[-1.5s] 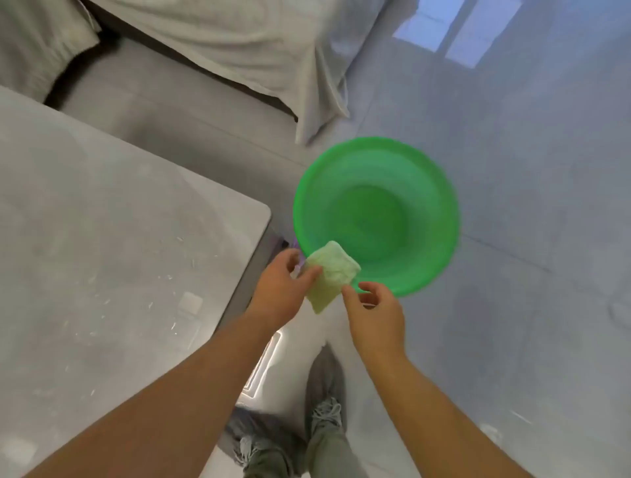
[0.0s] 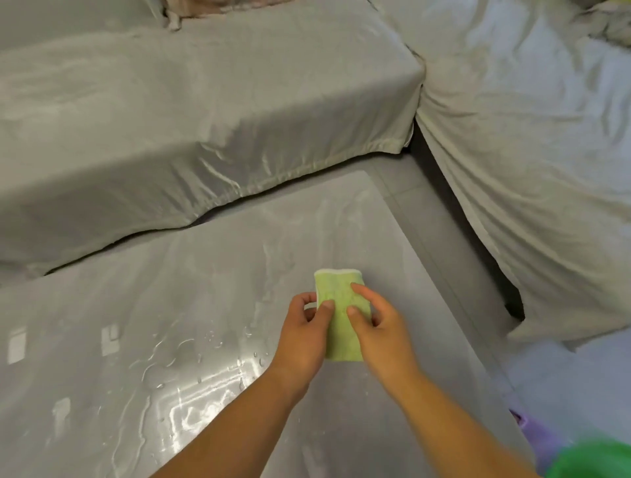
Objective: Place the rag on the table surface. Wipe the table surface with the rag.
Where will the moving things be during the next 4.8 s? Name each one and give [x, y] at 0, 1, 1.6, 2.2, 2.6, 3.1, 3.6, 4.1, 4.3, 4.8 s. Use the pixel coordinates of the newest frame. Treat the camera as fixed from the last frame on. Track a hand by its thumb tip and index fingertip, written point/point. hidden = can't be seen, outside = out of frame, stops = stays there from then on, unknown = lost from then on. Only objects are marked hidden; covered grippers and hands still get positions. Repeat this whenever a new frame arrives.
green rag: [342, 313] [330, 214] [333, 189] [344, 238] [361, 256] [312, 209] [304, 230] [331, 322] [345, 284] [390, 342]
left hand: [329, 301]/[329, 298] [295, 242]/[279, 227] [288, 259]/[271, 244] [305, 283]/[285, 267] [300, 282]/[286, 268] [288, 292]/[269, 268] [288, 312]/[276, 294] [288, 353]/[280, 331] [297, 364]/[285, 336] [333, 366]/[315, 332]
right hand: [348, 306]/[349, 281] [319, 233]/[314, 211] [321, 203]/[318, 185] [342, 261]/[329, 241] [357, 280]/[345, 258] [299, 224]/[294, 205] [293, 251]/[288, 228] [328, 356]/[312, 328] [330, 305]/[331, 276] [377, 373]/[372, 336]

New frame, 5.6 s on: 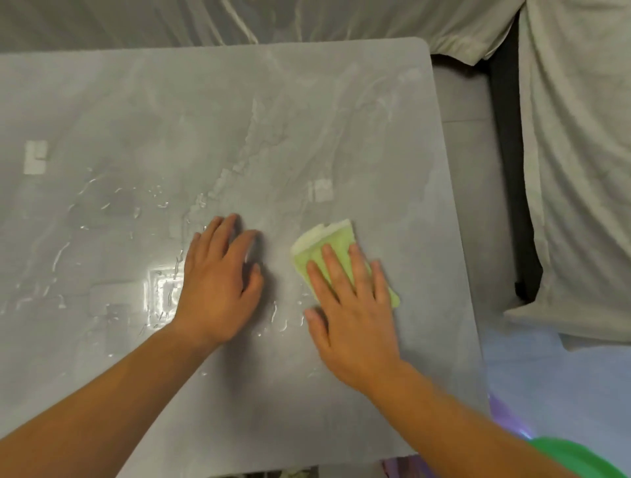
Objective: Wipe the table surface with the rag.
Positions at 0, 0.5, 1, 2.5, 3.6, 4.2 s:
green rag: [338, 268] [297, 304] [347, 277] [419, 366] [190, 382] [268, 249]
left hand: [254, 267]/[254, 236] [231, 308]/[241, 277] [213, 374]/[222, 333] [299, 392]/[298, 347] [124, 363]/[137, 317] [129, 324]/[131, 299]
right hand: [310, 308]/[316, 263] [286, 343]/[273, 302] [318, 302]/[327, 262] [382, 387]/[396, 339] [160, 425]/[169, 373] [232, 269]/[258, 231]

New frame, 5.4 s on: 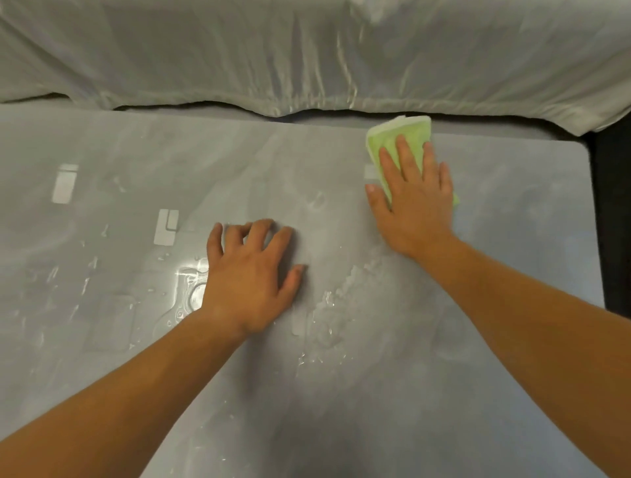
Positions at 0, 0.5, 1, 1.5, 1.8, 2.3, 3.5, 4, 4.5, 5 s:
green rag: [407, 162] [328, 198] [341, 196] [358, 273] [362, 297] [347, 367] outside [255, 447] [267, 361] [266, 304]
left hand: [298, 266]/[286, 237] [258, 249]/[245, 216] [238, 267]/[238, 231] [236, 339]/[241, 294] [232, 387]/[238, 337] [211, 469]/[218, 414] outside/[153, 439] outside/[151, 440] [142, 440]/[150, 393] [190, 278]/[183, 234]
right hand: [372, 187]/[383, 154] [305, 237]/[306, 201] [317, 227]/[325, 187] [323, 296]/[343, 252] [331, 314]/[348, 273] [308, 387]/[332, 339] outside/[206, 467] [217, 459]/[245, 408] [228, 381]/[254, 333] [236, 342]/[249, 294]

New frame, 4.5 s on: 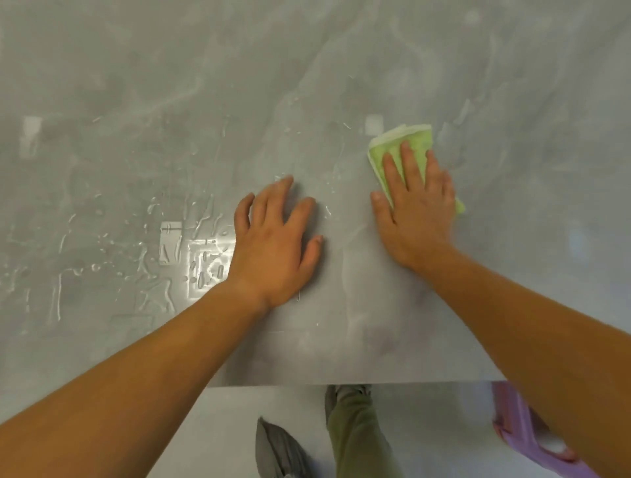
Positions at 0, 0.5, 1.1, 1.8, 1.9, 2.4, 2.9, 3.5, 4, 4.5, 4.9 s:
green rag: [411, 171] [403, 123] [396, 20] [357, 53] [371, 28] [370, 80] [378, 152] [348, 226] [334, 191] [343, 240] [306, 282]
left hand: [316, 237]/[308, 208] [326, 111]/[309, 78] [319, 88]/[310, 74] [308, 95]/[300, 75] [306, 96]/[296, 76] [284, 126]/[283, 114] [283, 181]/[277, 159] [272, 206]/[261, 183] [255, 261]/[248, 223] [235, 305]/[229, 261] [210, 305]/[218, 269]
right hand: [377, 192]/[389, 158] [382, 156]/[378, 125] [376, 42]/[372, 23] [350, 86]/[337, 65] [359, 55]/[352, 34] [350, 96]/[351, 75] [347, 176]/[358, 144] [327, 257]/[326, 220] [313, 220]/[314, 185] [310, 263]/[324, 225] [286, 314]/[287, 272]

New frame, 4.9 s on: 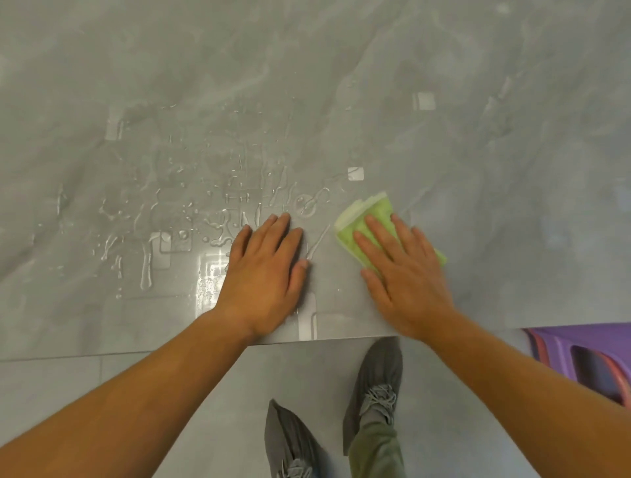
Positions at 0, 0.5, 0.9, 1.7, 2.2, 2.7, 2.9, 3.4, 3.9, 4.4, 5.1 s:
green rag: [382, 239] [400, 199] [375, 184] [395, 104] [387, 40] outside [348, 18] [366, 80] [392, 127] [390, 194] [335, 274]
left hand: [302, 256]/[299, 230] [291, 218]/[292, 196] [288, 202]/[288, 196] [325, 121]/[318, 115] [304, 54]/[296, 30] [303, 50]/[296, 34] [304, 49]/[296, 31] [303, 89]/[298, 85] [317, 175]/[311, 164] [303, 244]/[294, 219] [267, 277]/[270, 241]
right hand: [365, 268]/[360, 233] [377, 222]/[379, 191] [356, 212]/[352, 182] [385, 130]/[372, 109] [371, 58]/[367, 44] outside [337, 43]/[332, 27] [357, 106]/[347, 90] [380, 148]/[370, 130] [377, 219]/[368, 193] [302, 302]/[312, 262]

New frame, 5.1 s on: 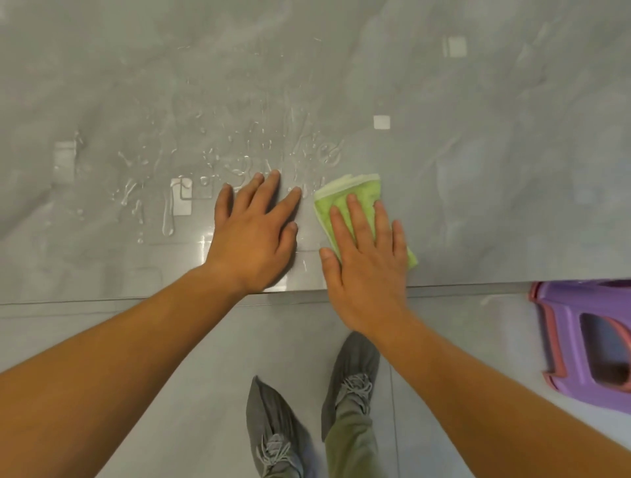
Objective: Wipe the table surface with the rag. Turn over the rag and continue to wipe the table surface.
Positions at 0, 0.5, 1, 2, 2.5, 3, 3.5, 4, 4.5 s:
green rag: [361, 222] [361, 180] [368, 76] outside outside outside outside outside outside
left hand: [293, 222]/[294, 188] [287, 222]/[292, 191] [288, 103]/[281, 77] outside outside outside outside outside [247, 34]/[245, 27]
right hand: [328, 249]/[337, 212] [331, 200]/[341, 165] [341, 99]/[347, 74] outside outside outside outside outside outside

